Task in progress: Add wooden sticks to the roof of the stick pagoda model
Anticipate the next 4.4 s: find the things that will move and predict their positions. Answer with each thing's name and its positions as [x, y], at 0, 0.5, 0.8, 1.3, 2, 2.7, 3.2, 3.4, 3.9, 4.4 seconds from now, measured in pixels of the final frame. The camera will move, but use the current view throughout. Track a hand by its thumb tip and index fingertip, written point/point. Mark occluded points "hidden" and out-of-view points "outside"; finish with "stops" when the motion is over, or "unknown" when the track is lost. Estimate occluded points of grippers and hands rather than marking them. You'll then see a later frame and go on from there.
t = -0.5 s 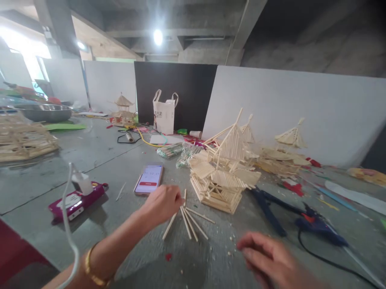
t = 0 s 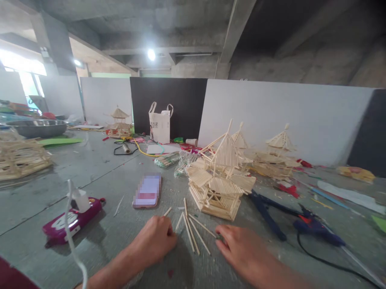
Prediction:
wooden stick: [185, 209] [185, 209] [185, 209] [181, 198] [232, 221] [226, 236] [225, 236] [227, 226] [237, 200] [237, 175]
wooden stick: [179, 224] [183, 234] [186, 228] stops
left hand: [170, 237]/[170, 244] [180, 228]/[178, 237] [182, 199]/[181, 207] [169, 193]/[168, 201] [171, 190]/[172, 199] [175, 206]/[175, 209] [192, 224]/[192, 226] [226, 224]/[226, 231] [250, 191]/[242, 200] [229, 139]/[231, 149]
right hand: [222, 241]/[218, 242] [207, 237]/[205, 239] [205, 229]/[204, 231] [185, 203]/[183, 206] [231, 222]/[234, 237] [227, 234]/[231, 249] [229, 233]/[229, 248] [233, 225]/[229, 237] [246, 199]/[240, 211] [242, 175]/[239, 184]

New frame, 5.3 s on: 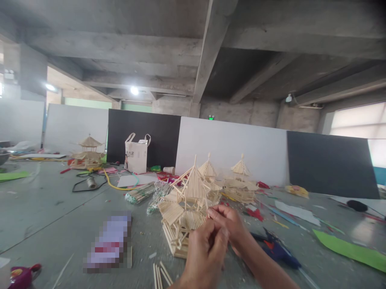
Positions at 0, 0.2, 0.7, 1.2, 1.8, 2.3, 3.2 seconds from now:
left hand: [223, 227]/[227, 242] [223, 226]/[227, 241] [226, 233]/[229, 250] [205, 206]/[205, 206] [208, 203]/[210, 207] [207, 203]/[208, 206] [212, 202]/[208, 205]

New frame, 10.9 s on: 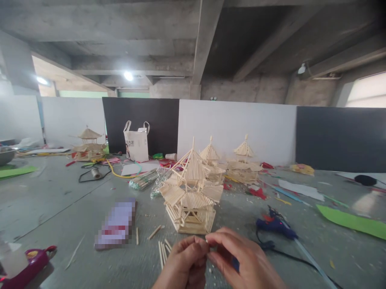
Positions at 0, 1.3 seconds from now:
left hand: [207, 241]/[199, 258] [204, 245]/[199, 268]
right hand: [214, 253]/[206, 248] [295, 249]/[290, 252]

